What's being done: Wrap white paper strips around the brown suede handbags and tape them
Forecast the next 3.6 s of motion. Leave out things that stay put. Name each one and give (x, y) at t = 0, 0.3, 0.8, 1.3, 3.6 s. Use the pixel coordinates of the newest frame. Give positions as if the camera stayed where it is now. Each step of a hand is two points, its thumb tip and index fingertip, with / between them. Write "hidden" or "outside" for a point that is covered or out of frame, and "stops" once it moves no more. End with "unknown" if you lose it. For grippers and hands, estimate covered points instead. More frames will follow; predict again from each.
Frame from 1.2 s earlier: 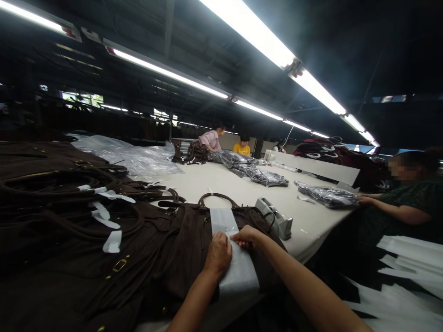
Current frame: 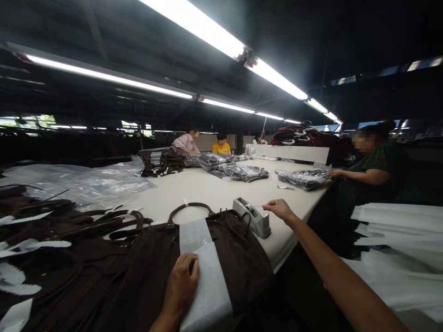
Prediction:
piece of clear tape: (259, 207) (267, 219) (263, 233) (189, 257) hidden
left hand: (196, 261)/(199, 261) (196, 261)/(198, 259) (195, 261)/(201, 262) (192, 270)/(199, 260) (190, 278)/(190, 274)
right hand: (262, 208)/(264, 211) (265, 219)/(268, 225) (265, 232)/(264, 238) (187, 249)/(189, 255) (203, 266)/(197, 259)

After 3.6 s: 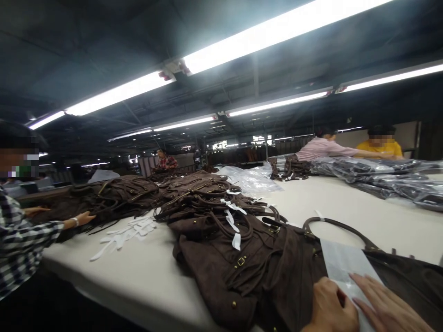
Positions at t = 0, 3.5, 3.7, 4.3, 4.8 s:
brown suede handbag with white paper band: (360, 290) (376, 305) (402, 313) (390, 309) (393, 302)
left hand: (350, 307)/(349, 303) (394, 295)/(369, 272) outside (442, 306)/(426, 291) (442, 306)/outside
right hand: (368, 311)/(353, 292) outside outside outside outside

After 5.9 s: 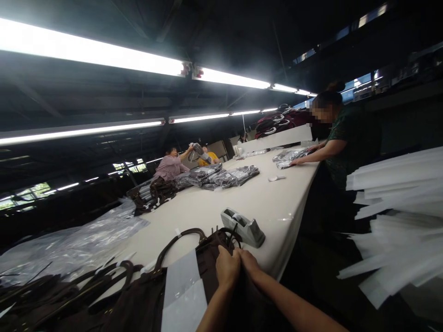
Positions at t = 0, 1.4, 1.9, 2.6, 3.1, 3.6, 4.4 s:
brown suede handbag with white paper band: (188, 293) (186, 310) (188, 315) (188, 315) (185, 309) (187, 311) (189, 314)
left hand: (232, 250)/(226, 248) (237, 263)/(219, 252) (247, 275)/(232, 253) (247, 274)/(230, 251) (243, 277)/(225, 251) (125, 331)/(123, 306) outside
right hand: (235, 255)/(232, 260) (255, 306)/(256, 304) (253, 266)/(255, 290) (250, 290)/(246, 289) (249, 304)/(248, 291) unknown

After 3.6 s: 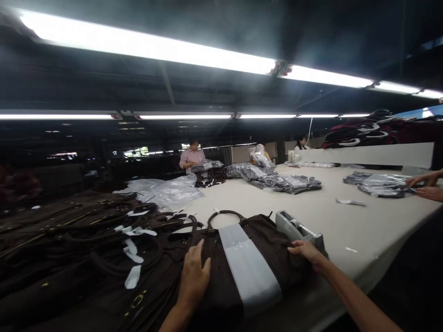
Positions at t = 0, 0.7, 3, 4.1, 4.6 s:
left hand: (207, 257)/(205, 241) (175, 301)/(179, 293) unknown

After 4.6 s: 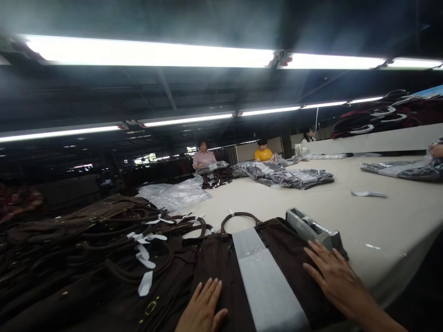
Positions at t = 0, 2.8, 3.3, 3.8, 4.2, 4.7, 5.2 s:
brown suede handbag with white paper band: (263, 275) (255, 282) (259, 268) (250, 218) (217, 240) (230, 273) (228, 274)
left hand: (222, 314)/(224, 286) (286, 323)/(287, 295) (252, 271)/(260, 260) (239, 223)/(234, 217) (195, 249)/(195, 256) (214, 290)/(218, 283) (205, 282)/(208, 283)
right hand: (306, 267)/(304, 250) (340, 290)/(334, 281) (300, 260)/(292, 253) unknown

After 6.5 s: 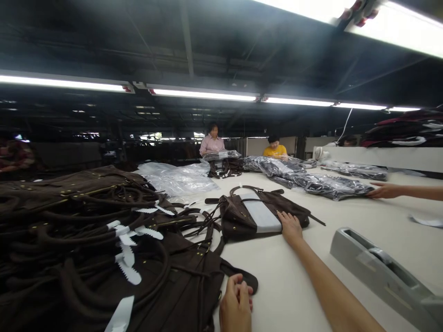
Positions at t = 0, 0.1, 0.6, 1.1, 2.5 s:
brown suede handbag with white paper band: (260, 214) (261, 213) (260, 216) (260, 209) (268, 217)
left hand: (244, 281)/(244, 279) (244, 282)/(245, 278) (248, 288)/(252, 282) (247, 290)/(252, 281) outside
right hand: (288, 224)/(279, 213) (285, 226)/(276, 212) (228, 236)/(222, 217) (231, 221)/(224, 214) (281, 321)/(268, 304)

